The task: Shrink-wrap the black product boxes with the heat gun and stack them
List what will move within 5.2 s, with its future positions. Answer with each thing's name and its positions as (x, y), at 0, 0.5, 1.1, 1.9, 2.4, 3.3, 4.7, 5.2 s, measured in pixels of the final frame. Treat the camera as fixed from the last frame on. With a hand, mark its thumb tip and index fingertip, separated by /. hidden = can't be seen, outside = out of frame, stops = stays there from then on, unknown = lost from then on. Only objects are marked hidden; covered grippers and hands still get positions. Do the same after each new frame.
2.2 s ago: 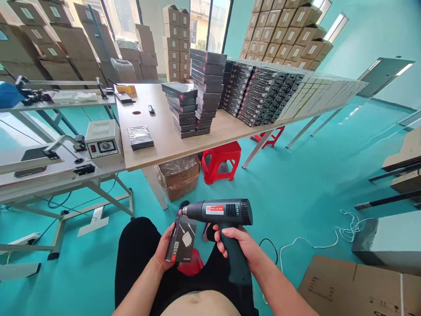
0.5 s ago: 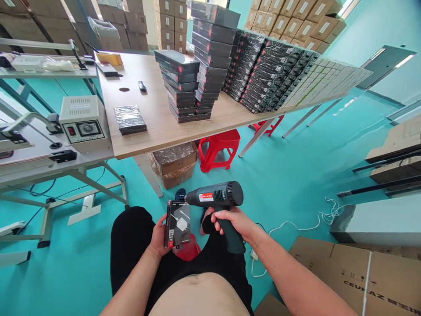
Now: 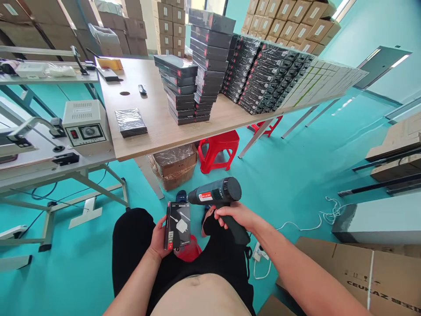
dark teal heat gun: (219, 195) (230, 208) (224, 215) (228, 215) (224, 219) (236, 222) (230, 216) (227, 209)
black product box: (178, 226) (175, 219) (172, 217) (173, 216) (173, 216) (170, 215) (180, 226) (182, 227)
left hand: (170, 217)/(180, 218) (164, 211)/(174, 211) (165, 213)/(170, 216) (163, 212)/(171, 213) (164, 212)/(171, 214) (167, 224)/(171, 213) (174, 227)/(174, 223) (176, 227)/(175, 225)
right hand: (218, 214)/(213, 211) (231, 226)/(223, 223) (223, 233)/(217, 230) (225, 231)/(220, 228) (223, 237)/(216, 234) (240, 239)/(230, 236) (232, 231)/(224, 228) (228, 223)/(220, 221)

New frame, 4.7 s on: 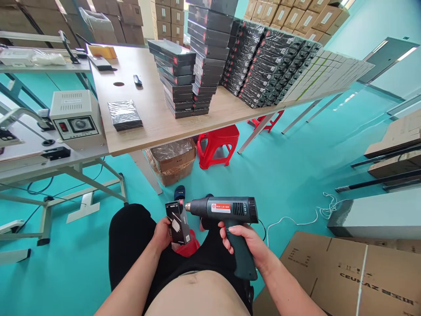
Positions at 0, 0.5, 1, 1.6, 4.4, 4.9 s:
dark teal heat gun: (228, 212) (226, 206) (220, 229) (232, 213) (195, 229) (220, 193)
black product box: (178, 222) (180, 223) (174, 221) (165, 218) (174, 215) (174, 217)
right hand: (230, 228)/(222, 225) (226, 220)/(218, 218) (228, 252)/(220, 247) (236, 227)/(226, 225) (210, 251)/(208, 251) (217, 206)/(213, 205)

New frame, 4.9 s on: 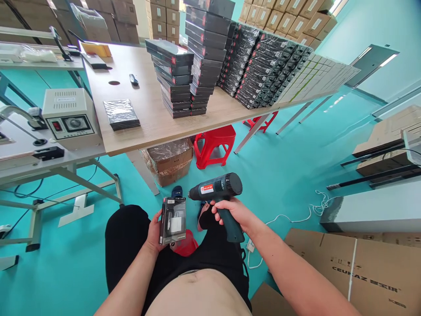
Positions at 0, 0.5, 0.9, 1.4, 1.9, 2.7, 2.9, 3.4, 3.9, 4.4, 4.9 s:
dark teal heat gun: (218, 191) (215, 216) (216, 214) (222, 214) (211, 218) (225, 213) (222, 212) (233, 217) (225, 222) (229, 221) (225, 207)
black product box: (172, 218) (172, 220) (171, 219) (171, 216) (163, 215) (170, 213) (169, 212) (167, 214) (167, 215) (173, 219) (178, 226)
right hand: (216, 205)/(212, 204) (222, 235)/(215, 232) (222, 236)/(215, 233) (223, 234)/(215, 230) (216, 236)/(210, 234) (227, 228)/(219, 226) (223, 227)/(216, 225) (235, 231)/(227, 229) (229, 240)/(220, 238) (230, 236)/(222, 234) (229, 221)/(220, 220)

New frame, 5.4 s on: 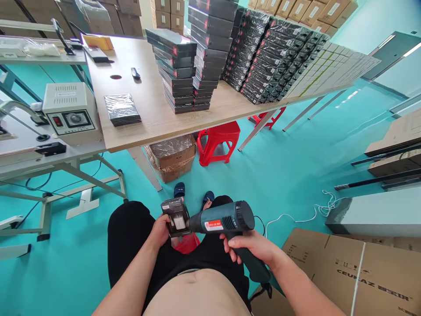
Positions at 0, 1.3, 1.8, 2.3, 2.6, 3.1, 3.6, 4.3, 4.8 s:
dark teal heat gun: (224, 221) (225, 205) (224, 233) (237, 213) (234, 212) (232, 212) (212, 218) (224, 209) (208, 215)
black product box: hidden (176, 219) (165, 217) (183, 212) (186, 213) (186, 214) (175, 216) (183, 212) (174, 214)
right hand: (230, 241)/(221, 237) (226, 223)/(219, 220) (233, 254)/(223, 250) (240, 226)/(232, 224) (239, 225)/(230, 223) (233, 228)/(226, 225) (218, 239)/(213, 236) (220, 227)/(216, 224) (207, 239)/(201, 236)

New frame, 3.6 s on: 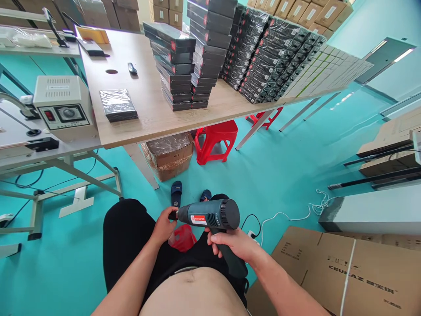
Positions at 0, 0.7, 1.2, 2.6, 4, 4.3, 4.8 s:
dark teal heat gun: (211, 217) (223, 207) (207, 213) (208, 209) (218, 233) (217, 231) (218, 200)
black product box: (174, 214) (182, 211) (173, 213) (172, 222) (167, 217) (165, 215) (168, 219)
left hand: (175, 222)/(180, 211) (172, 218)/(175, 207) (173, 218)/(177, 208) (163, 215)/(166, 213) (158, 215)/(160, 209) (158, 213)/(160, 207) (161, 205)/(177, 206)
right hand: (217, 237)/(211, 235) (219, 225)/(215, 223) (206, 237)/(200, 234) (212, 231)/(206, 227) (225, 256)/(216, 251) (223, 254)/(214, 248) (218, 217)/(211, 215)

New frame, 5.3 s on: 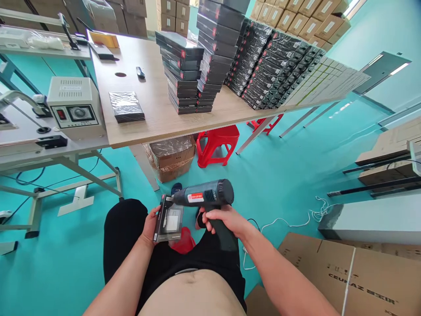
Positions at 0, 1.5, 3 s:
dark teal heat gun: (207, 197) (208, 225) (229, 228)
black product box: (168, 220) (166, 210) (160, 217)
right hand: (209, 218)/(204, 217) (215, 245)/(207, 240) (239, 246)/(227, 243)

